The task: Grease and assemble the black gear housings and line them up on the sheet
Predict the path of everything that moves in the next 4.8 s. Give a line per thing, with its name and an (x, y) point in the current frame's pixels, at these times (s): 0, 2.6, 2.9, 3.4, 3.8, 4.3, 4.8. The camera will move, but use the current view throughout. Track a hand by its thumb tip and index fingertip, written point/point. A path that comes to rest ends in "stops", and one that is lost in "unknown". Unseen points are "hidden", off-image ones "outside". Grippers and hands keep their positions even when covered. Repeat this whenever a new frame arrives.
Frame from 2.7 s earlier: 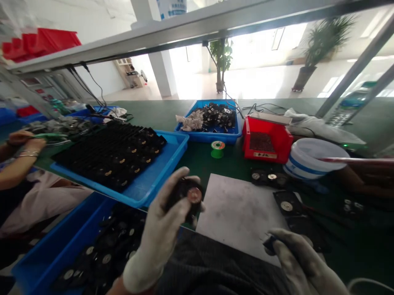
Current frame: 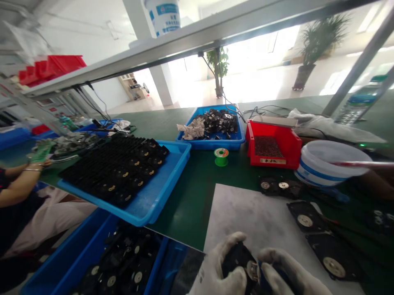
black gear housing: (241, 264) (237, 254) (239, 263) (240, 269) stops
small blue grease applicator: hidden (305, 285) (288, 286) (283, 287) (283, 287) (285, 291) (288, 293)
left hand: (246, 279)/(241, 237) (243, 258)/(239, 228) (244, 265)/(242, 235) (240, 278)/(247, 244) (242, 277)/(248, 243) (245, 271)/(245, 243) (249, 270)/(246, 244)

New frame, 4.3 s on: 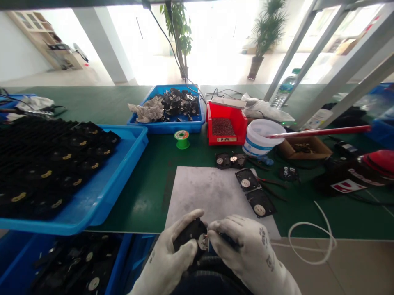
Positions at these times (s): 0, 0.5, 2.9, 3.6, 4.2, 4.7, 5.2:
left hand: (197, 237)/(199, 213) (199, 234)/(201, 214) (197, 250)/(204, 214) unknown

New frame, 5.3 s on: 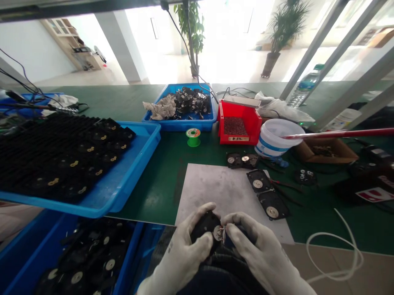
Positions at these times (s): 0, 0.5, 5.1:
black gear housing: (234, 160) (234, 160) (217, 222)
small blue grease applicator: (238, 234) (237, 234) (244, 218)
right hand: (225, 221)/(222, 229) (224, 223)/(220, 230) (225, 212)/(221, 210)

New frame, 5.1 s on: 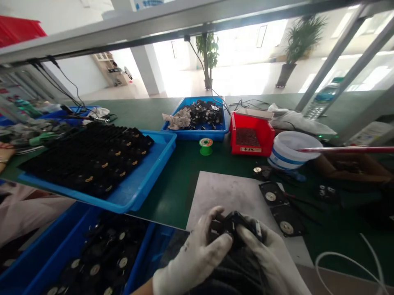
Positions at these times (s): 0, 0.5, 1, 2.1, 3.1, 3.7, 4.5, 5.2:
black gear housing: (227, 229) (224, 240) (228, 221) (233, 211) (227, 233) (214, 222) (215, 233) (214, 233)
small blue grease applicator: (254, 229) (251, 250) hidden (260, 212) (248, 229) (250, 221) (243, 238) (241, 236)
left hand: (226, 234)/(221, 207) (224, 243)/(229, 230) (229, 224)/(231, 215) (233, 215)/(226, 197) (248, 243)/(236, 214) (222, 232)/(218, 204) (219, 241)/(222, 213) (219, 239)/(220, 213)
right hand: (234, 219)/(231, 218) (233, 235)/(227, 225) unknown

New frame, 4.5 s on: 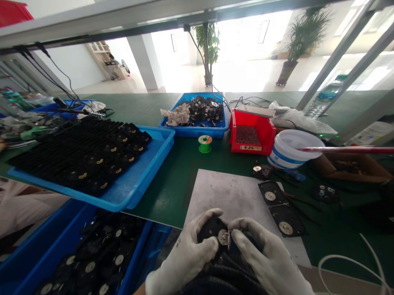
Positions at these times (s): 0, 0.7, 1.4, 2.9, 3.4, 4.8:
black gear housing: (214, 234) (213, 234) (213, 234) (216, 260) (217, 261) (219, 239)
small blue grease applicator: (243, 239) (241, 238) (245, 225) hidden (242, 266) (251, 251)
left hand: (218, 242)/(221, 213) (218, 240)/(219, 213) (218, 241)/(221, 213) (231, 291)/(228, 247) (234, 286)/(231, 255) (219, 264)/(217, 214)
right hand: (232, 227)/(228, 237) (230, 225)/(227, 234) (227, 232)/(231, 213) unknown

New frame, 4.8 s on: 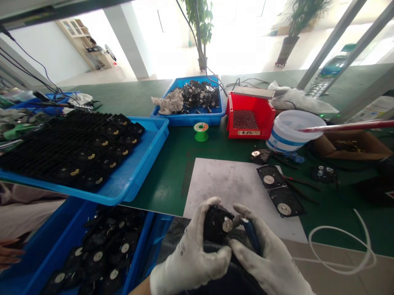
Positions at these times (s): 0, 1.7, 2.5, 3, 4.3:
small blue grease applicator: (250, 234) (251, 230) (245, 235) (244, 233) (242, 230)
left hand: (219, 247)/(216, 201) (220, 223)/(215, 205) (224, 229)/(222, 209) (219, 231)/(220, 210) (215, 230)/(218, 208)
right hand: (229, 235)/(233, 206) (246, 237)/(240, 220) (236, 223)/(232, 227) (235, 224)/(231, 228) (233, 220)/(229, 227)

